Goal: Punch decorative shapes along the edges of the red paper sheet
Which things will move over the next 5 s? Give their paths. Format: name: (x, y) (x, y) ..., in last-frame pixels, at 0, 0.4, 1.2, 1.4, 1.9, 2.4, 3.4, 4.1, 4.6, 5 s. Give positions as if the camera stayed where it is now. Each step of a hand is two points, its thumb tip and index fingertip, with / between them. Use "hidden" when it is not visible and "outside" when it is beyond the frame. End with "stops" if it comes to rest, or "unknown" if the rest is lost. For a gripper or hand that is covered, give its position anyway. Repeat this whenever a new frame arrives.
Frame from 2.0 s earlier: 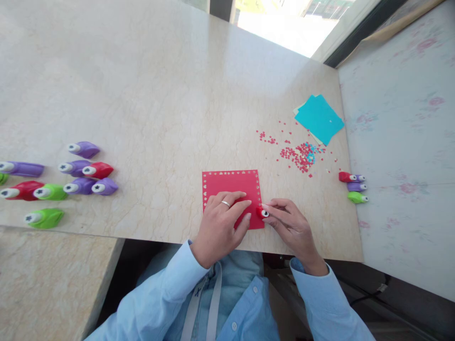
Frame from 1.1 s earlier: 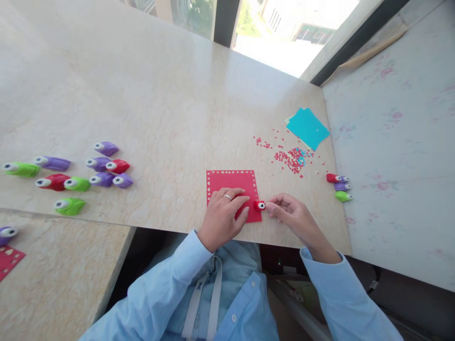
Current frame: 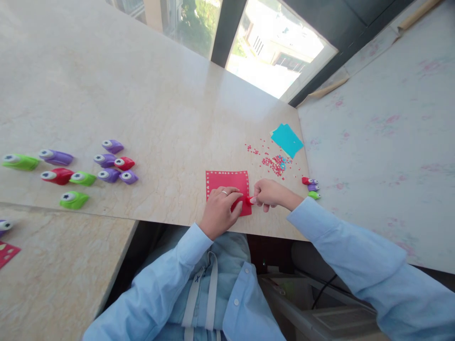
red paper sheet with punched border: (228, 189) (228, 189) (228, 189) (228, 189) (228, 189) (228, 189) (228, 192) (228, 191) (221, 192) (218, 200)
small red craft punch: (250, 200) (250, 201) (250, 201) (251, 202) (250, 202) (252, 202) (274, 203) (271, 217) (273, 219) (276, 217)
left hand: (241, 202)/(242, 198) (239, 200)/(243, 196) (237, 201)/(241, 199) (236, 201)/(240, 199) (236, 200)/(241, 200) (235, 198)/(240, 197) (235, 199)/(239, 199) (235, 199)/(238, 199) (236, 212)/(233, 196) (234, 230)/(233, 210)
right hand: (251, 202)/(258, 204) (251, 202)/(257, 203) (249, 202)/(256, 202) (251, 207)/(249, 194) (254, 205)/(248, 199) (250, 212)/(247, 198) (285, 201)/(273, 195) (269, 219)/(265, 208) (280, 214)/(267, 210) (282, 211)/(271, 209)

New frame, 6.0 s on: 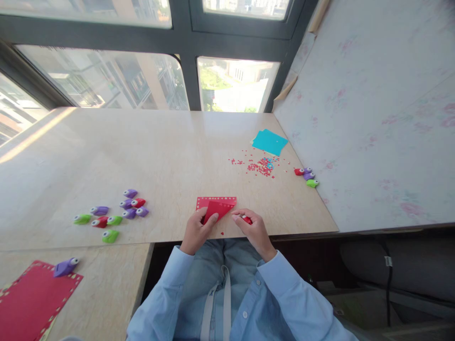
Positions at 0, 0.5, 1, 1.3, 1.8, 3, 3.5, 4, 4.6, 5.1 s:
red paper sheet with punched border: (215, 208) (215, 206) (215, 208) (218, 215) (228, 205) stops
small red craft punch: (247, 220) (253, 206) (258, 195) (259, 202) (235, 189) (152, 199) (158, 200) (154, 200) stops
left hand: (218, 214)/(214, 220) (214, 211)/(210, 220) (219, 218)/(218, 215) (235, 231)/(231, 217) (240, 221)/(239, 213) unknown
right hand: (233, 218)/(232, 216) (227, 244)/(219, 238) (250, 192)/(248, 187) (249, 197)/(248, 195) (228, 193)/(225, 183) (155, 202)/(148, 197) (161, 203)/(161, 202) (154, 222)/(141, 211) (151, 222)/(136, 212) (190, 197)/(184, 181)

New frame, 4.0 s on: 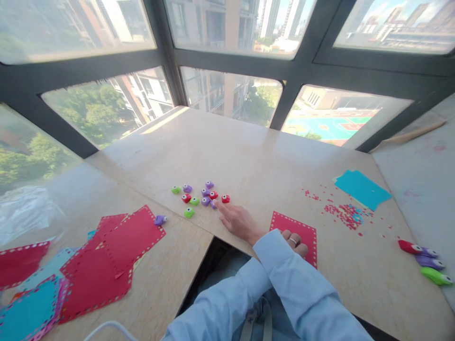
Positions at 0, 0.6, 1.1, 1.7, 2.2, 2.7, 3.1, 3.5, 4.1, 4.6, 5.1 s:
red craft punch: (409, 247) (409, 247) (409, 247) (409, 247) (405, 242) (407, 242) (399, 248) (393, 254) (370, 249) (383, 257) (387, 265)
left hand: (306, 257)/(302, 254) (297, 252)/(298, 248) unknown
right hand: (222, 217)/(215, 202) (220, 215)/(212, 200) (269, 212)/(267, 194) (410, 246)/(398, 238) (399, 251)/(400, 239) (388, 245)/(386, 245) unknown

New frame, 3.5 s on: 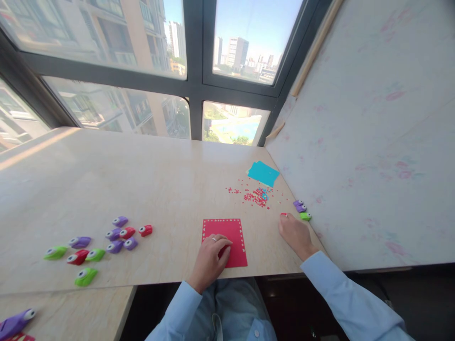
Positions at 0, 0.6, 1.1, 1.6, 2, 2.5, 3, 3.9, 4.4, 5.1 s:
red craft punch: (286, 216) (275, 219) (281, 221) (283, 226) (281, 226) (279, 225) (281, 220) (293, 218) (284, 216) (256, 232)
left hand: (228, 247)/(233, 246) (228, 246)/(232, 247) (228, 245)/(232, 246) (228, 245)/(233, 246) (228, 245)/(232, 246) (227, 247)/(232, 247) (229, 247)/(233, 245) (232, 263)/(236, 252) (232, 255)/(232, 241) (229, 255)/(232, 240)
right hand: (282, 220)/(283, 221) (272, 214)/(269, 218) (283, 211)/(276, 217) (288, 211)/(280, 221) (285, 211)/(278, 222) (282, 211)/(277, 220) (288, 207)/(281, 215) (296, 213)/(295, 210) (279, 215)/(279, 211) (251, 235)/(251, 235)

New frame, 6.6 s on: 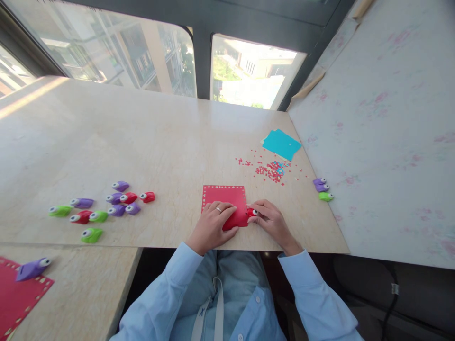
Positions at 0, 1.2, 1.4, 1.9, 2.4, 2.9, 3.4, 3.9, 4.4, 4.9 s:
red craft punch: (252, 212) (250, 215) (251, 216) (250, 219) (249, 219) (248, 221) stops
left hand: (237, 226)/(236, 211) (238, 231)/(240, 215) (238, 228)/(238, 213) (233, 220)/(235, 210) (232, 218)/(234, 209) stops
right hand: (249, 219)/(246, 207) (248, 220)/(248, 207) (250, 222)/(249, 210) (251, 223)/(248, 215) (247, 224)/(248, 214) (246, 227)/(247, 215) (246, 227)/(248, 215) (254, 214)/(254, 211) (248, 218)/(254, 217) (245, 221)/(252, 219)

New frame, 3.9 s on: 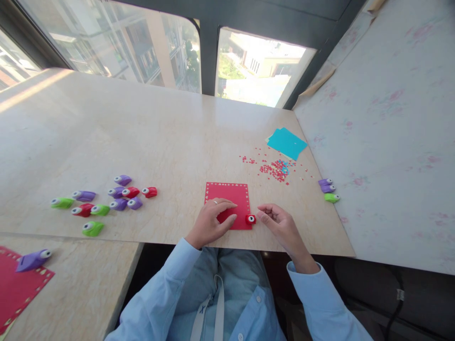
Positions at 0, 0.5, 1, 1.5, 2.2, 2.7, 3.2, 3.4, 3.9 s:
red craft punch: (250, 220) (250, 220) (249, 221) (250, 219) (250, 218) (250, 218) (272, 197) (281, 193) (290, 198)
left hand: (235, 215)/(236, 208) (235, 214)/(237, 208) (235, 214)/(237, 209) (234, 214)/(237, 210) (232, 213)/(237, 211) (228, 210)/(233, 209) stops
right hand: (258, 212)/(257, 210) (252, 217)/(257, 216) (248, 220)/(255, 218) (253, 220)/(256, 218) (252, 219)/(255, 218) (251, 216)/(256, 218) (269, 200)/(267, 197) (280, 188)/(279, 191) (292, 193)/(292, 195)

